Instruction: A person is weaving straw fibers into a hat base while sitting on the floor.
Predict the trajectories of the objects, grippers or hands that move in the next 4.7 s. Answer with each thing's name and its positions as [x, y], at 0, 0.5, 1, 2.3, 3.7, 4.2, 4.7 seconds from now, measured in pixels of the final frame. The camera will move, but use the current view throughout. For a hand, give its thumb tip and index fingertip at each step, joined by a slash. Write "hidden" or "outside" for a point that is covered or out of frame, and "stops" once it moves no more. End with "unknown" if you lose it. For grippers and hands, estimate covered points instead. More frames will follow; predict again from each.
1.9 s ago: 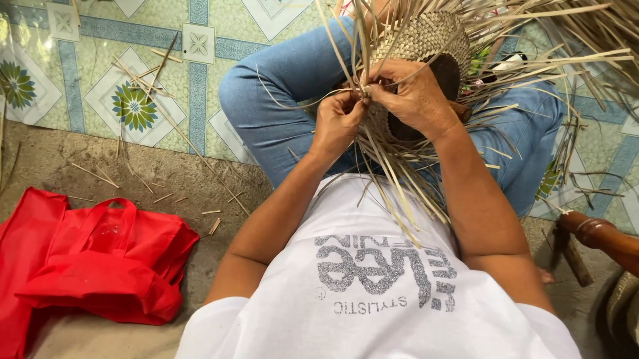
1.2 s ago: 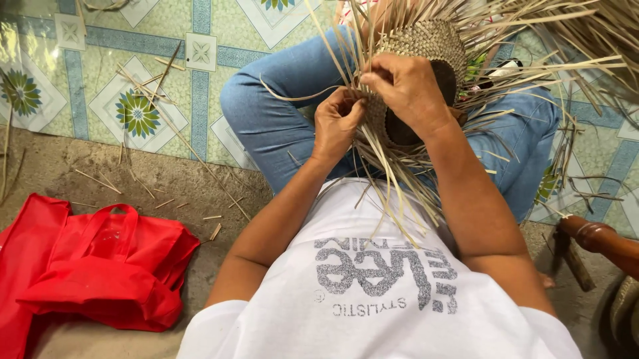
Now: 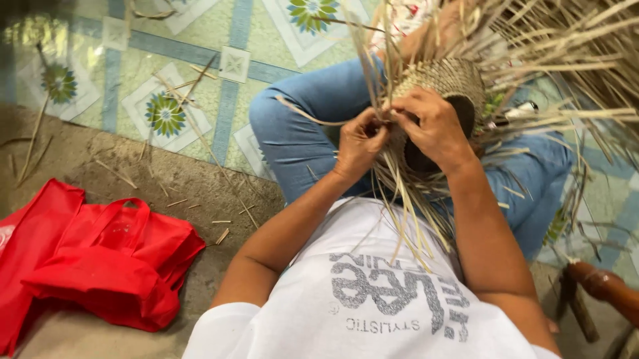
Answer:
woven straw hat base on wooden mold: [433, 112] [435, 113] [451, 107] [461, 101] [462, 112] [460, 100] [456, 104]
left hand: [387, 129]/[388, 125] [393, 122]/[389, 119] [390, 128]/[388, 131] [395, 130]/[400, 121] [402, 125]/[403, 131] [398, 117]/[403, 119] [402, 117]/[405, 112]
right hand: [394, 113]/[388, 106] [397, 114]/[396, 114] [430, 120]/[432, 122] [402, 116]/[401, 112] [404, 106]/[401, 100] [413, 131]/[410, 122] [408, 98]/[414, 99]

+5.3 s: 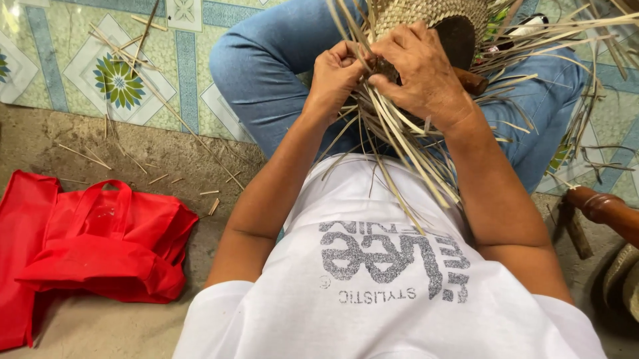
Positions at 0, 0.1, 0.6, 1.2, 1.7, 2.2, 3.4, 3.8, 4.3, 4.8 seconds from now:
woven straw hat base on wooden mold: [429, 42] [429, 41] [427, 38] [432, 39] [434, 41] [436, 49] [443, 25] [443, 34] [451, 30] [453, 34]
left hand: [369, 61]/[367, 59] [370, 66]/[365, 61] [363, 65]/[363, 63] [371, 69]/[369, 77] [382, 66]/[387, 70] [387, 66]/[383, 55] [385, 70]/[382, 58] [381, 58]/[379, 53] [393, 64]/[386, 56] [384, 78]/[380, 46]
right hand: [374, 78]/[371, 52] [372, 83]/[366, 73] [360, 93]/[358, 91] [387, 59]/[384, 46] [386, 133]/[380, 131] [546, 103]/[545, 78] [401, 66]/[393, 44] [390, 56]/[389, 51] [397, 54]/[398, 52] [323, 145]/[310, 136]

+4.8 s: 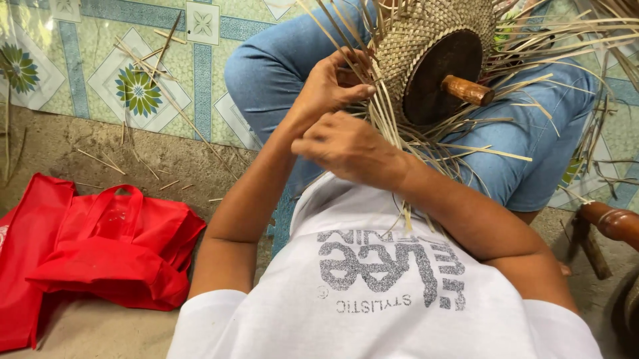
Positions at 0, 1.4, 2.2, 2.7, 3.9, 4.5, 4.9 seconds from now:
left hand: [371, 93]/[368, 63] [354, 97]/[360, 88] [362, 93]/[368, 93] [362, 93]/[364, 81] [371, 86]/[377, 86] [368, 80]/[372, 91] [369, 79]/[374, 87]
right hand: [309, 155]/[296, 147] [361, 85]/[363, 75] [374, 101]/[367, 96] [364, 78]/[364, 70] [366, 54]/[352, 42] [391, 97]/[376, 94] [388, 99]/[373, 94]

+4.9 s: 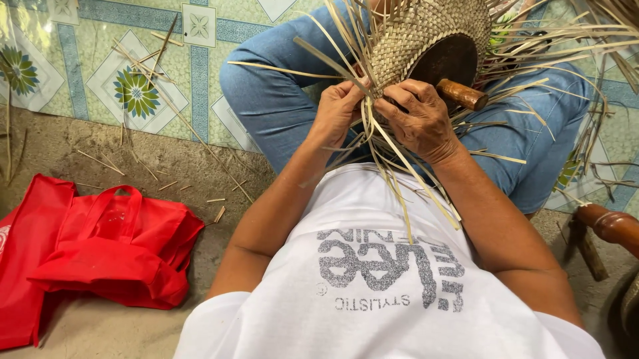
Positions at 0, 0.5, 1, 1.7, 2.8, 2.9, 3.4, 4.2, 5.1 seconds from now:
left hand: [367, 83]/[372, 91] [366, 77]/[368, 92] [371, 88]/[371, 85] [369, 88]/[367, 81] [351, 98]/[356, 93] [352, 100]/[358, 93] [360, 100]/[363, 90] [357, 92]/[359, 89] [363, 91]/[361, 89]
right hand: [386, 104]/[371, 99] [388, 102]/[373, 100] [393, 80]/[379, 72] [366, 79]/[356, 73] [367, 99]/[356, 94] [361, 89]/[359, 89] [358, 83]/[354, 81] [348, 66]/[348, 56] [367, 80]/[364, 76]

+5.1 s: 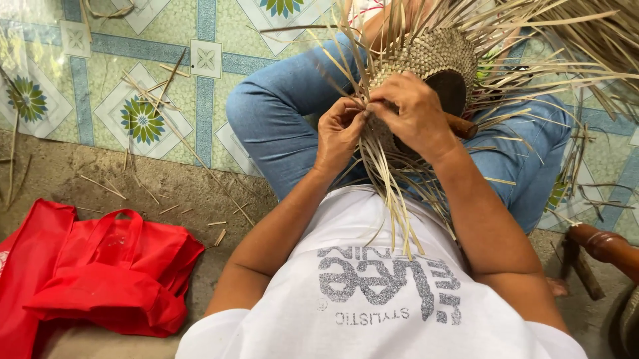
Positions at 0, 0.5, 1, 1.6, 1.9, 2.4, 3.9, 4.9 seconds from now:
left hand: [368, 113]/[366, 111] [372, 113]/[370, 106] [368, 117]/[365, 102] [369, 110]/[367, 101] [365, 114]/[359, 104] [376, 110]/[371, 100] [351, 126]/[354, 123] [359, 112]/[361, 111]
right hand: [372, 103]/[369, 99] [388, 129]/[380, 129] [349, 98]/[366, 88] [346, 87]/[343, 84] [337, 63]/[343, 7] [369, 108]/[369, 91] [371, 119]/[361, 114] [371, 112]/[363, 109]

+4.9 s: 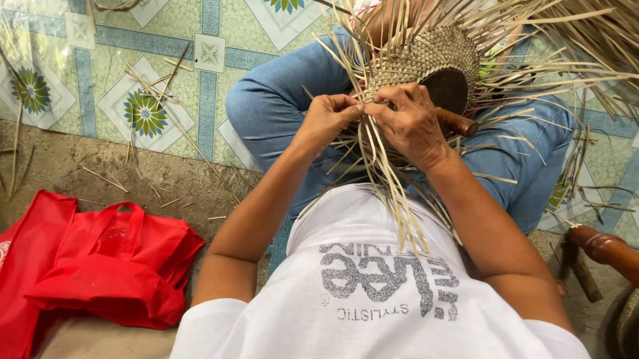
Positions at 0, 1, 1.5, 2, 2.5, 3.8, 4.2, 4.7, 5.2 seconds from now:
left hand: [361, 112]/[363, 110] [365, 112]/[374, 103] [372, 105]/[376, 109] [368, 107]/[370, 99] [372, 101]/[373, 101] [366, 101]/[366, 90] [368, 102]/[370, 90] [367, 94]/[362, 98] [363, 106]/[372, 100]
right hand: [373, 111]/[365, 108] [375, 99]/[373, 91] [363, 79]/[365, 80] [376, 97]/[373, 87] [383, 113]/[371, 115] [372, 94]/[366, 81] [372, 95]/[369, 85] [329, 137]/[318, 141] [375, 100]/[375, 102]

